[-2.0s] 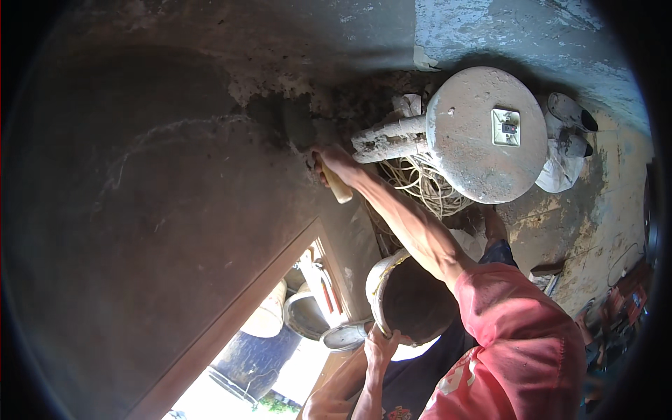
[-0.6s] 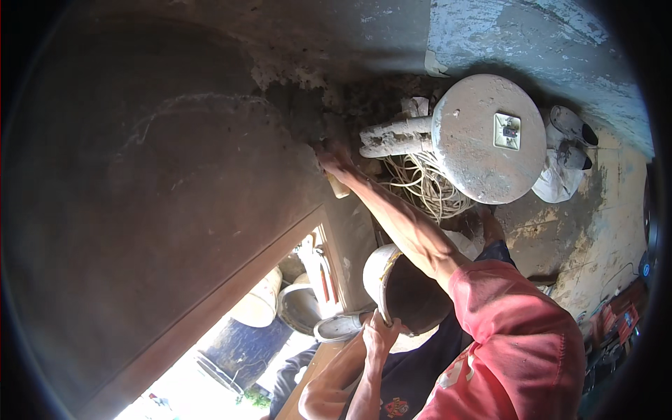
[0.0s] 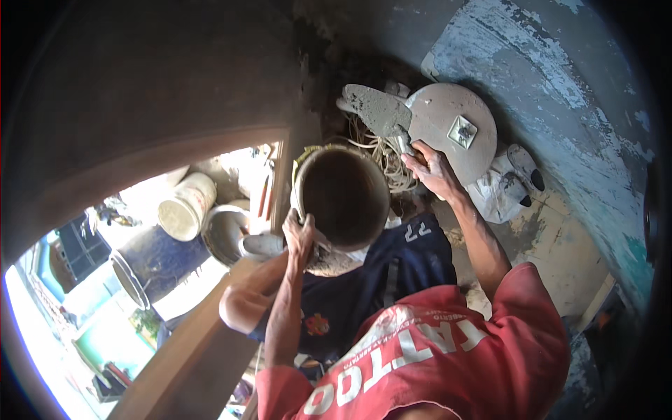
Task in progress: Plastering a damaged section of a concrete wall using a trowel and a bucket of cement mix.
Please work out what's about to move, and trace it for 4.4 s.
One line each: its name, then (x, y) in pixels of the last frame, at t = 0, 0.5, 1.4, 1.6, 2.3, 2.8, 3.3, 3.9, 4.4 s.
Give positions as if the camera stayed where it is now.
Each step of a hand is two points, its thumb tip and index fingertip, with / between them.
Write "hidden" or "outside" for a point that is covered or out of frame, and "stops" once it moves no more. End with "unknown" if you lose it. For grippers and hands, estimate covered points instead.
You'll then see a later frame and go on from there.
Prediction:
trowel with wooden handle: (391, 124) (372, 199) (375, 229) (376, 235) (379, 184) (364, 191) (400, 205) (421, 181) (405, 175)
cement bucket with yellow handle: (340, 198) (354, 201) (362, 208) (368, 206) (359, 196) (351, 196) (351, 199) (376, 197) (367, 203)
left hand: (308, 215)/(303, 217) (302, 225)/(298, 209) (354, 252)/(344, 263) (334, 246)/(326, 257) (315, 232)/(309, 235) (297, 237)/(291, 218) (292, 226)/(287, 210) (335, 217)/(327, 224) (334, 232)/(327, 242)
right hand: (402, 157)/(409, 152) (378, 206)/(377, 196) (361, 242)/(358, 228) (364, 239)/(362, 229) (384, 199)/(382, 187) (371, 201)/(373, 196) (405, 218)/(404, 200) (392, 182)/(396, 175) (399, 190)/(400, 185)

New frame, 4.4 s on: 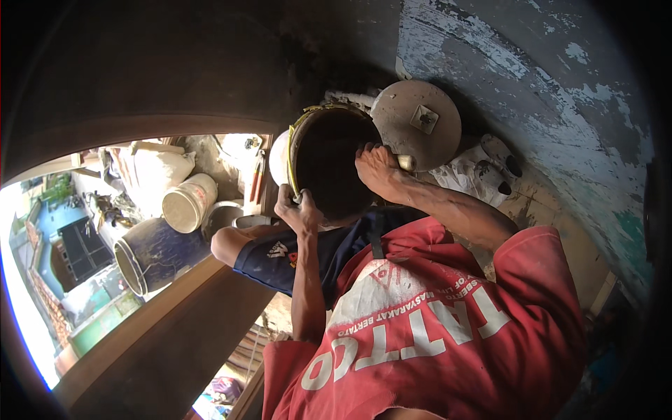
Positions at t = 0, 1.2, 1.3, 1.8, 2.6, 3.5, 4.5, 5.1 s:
trowel with wooden handle: (368, 152) (341, 116) (341, 114) (369, 85) (362, 168) (330, 180) (319, 73) (356, 168)
cement bucket with yellow handle: (329, 166) (309, 196) (309, 199) (305, 218) (320, 191) (319, 172) (294, 213) (317, 179)
left hand: (302, 189)/(297, 198) (283, 223)/(279, 214) (284, 226)/(280, 217) (278, 238)/(276, 233) (292, 208)/(286, 201) (288, 201)/(286, 195) (272, 235)/(267, 227) (286, 196)/(283, 188)
right hand: (363, 165)/(364, 161) (339, 132)/(348, 128) (336, 126)/(345, 123) (350, 102)/(357, 102) (369, 193)/(374, 188) (342, 195)/(357, 200) (315, 85)/(318, 89) (359, 183)/(361, 173)

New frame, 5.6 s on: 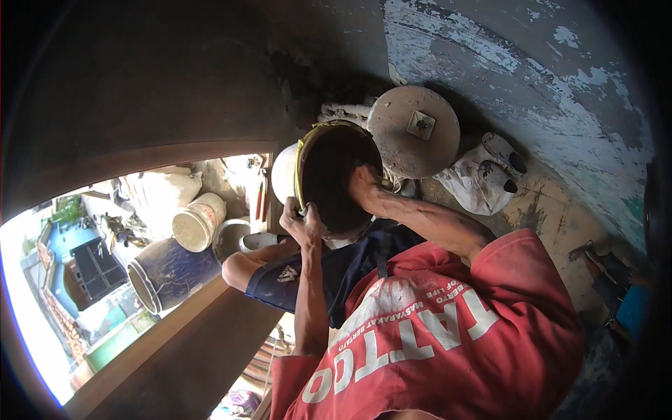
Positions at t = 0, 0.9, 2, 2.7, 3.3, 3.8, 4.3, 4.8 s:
trowel with wooden handle: (357, 168) (343, 146) (309, 111) (308, 103) (307, 113) (351, 89) (306, 97) (307, 95)
cement bucket with yellow handle: (330, 178) (304, 201) (301, 230) (304, 243) (311, 236) (308, 234) (304, 230) (304, 231)
left hand: (308, 204)/(301, 212) (275, 229)/(270, 220) (275, 246)/(273, 241) (283, 255)/(282, 253) (288, 252)/(285, 249) (290, 251)/(287, 248) (291, 249)/(288, 245) (293, 253)/(289, 251)
right hand: (349, 183)/(351, 182) (345, 167)/(354, 159) (303, 123)/(309, 122) (299, 113)/(303, 112) (302, 124)/(306, 122) (328, 105)/(339, 102) (298, 105)/(297, 106) (302, 96)/(305, 93)

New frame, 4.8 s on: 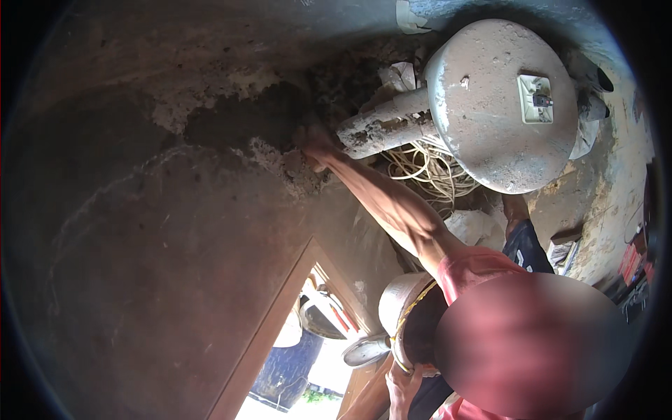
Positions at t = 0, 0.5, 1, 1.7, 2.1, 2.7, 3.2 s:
trowel with wooden handle: (300, 124) (327, 122) (285, 138) (476, 224) (458, 269) (444, 308) (487, 288)
cement bucket with yellow handle: (416, 322) (420, 318) (417, 323) (415, 301) (415, 314) (445, 384) (455, 372)
left hand: (418, 364)/(410, 358) (417, 357)/(408, 350) (414, 357)/(407, 350) (389, 344)/(373, 335) (362, 360)/(334, 344) (376, 418)/(368, 402) (391, 403)/(387, 398)
right hand: (294, 131)/(294, 123) (325, 144)/(327, 131) (299, 179)/(301, 167) (502, 274)/(505, 264) (471, 273)/(461, 262) (482, 308)/(474, 298) (498, 290)/(491, 281)

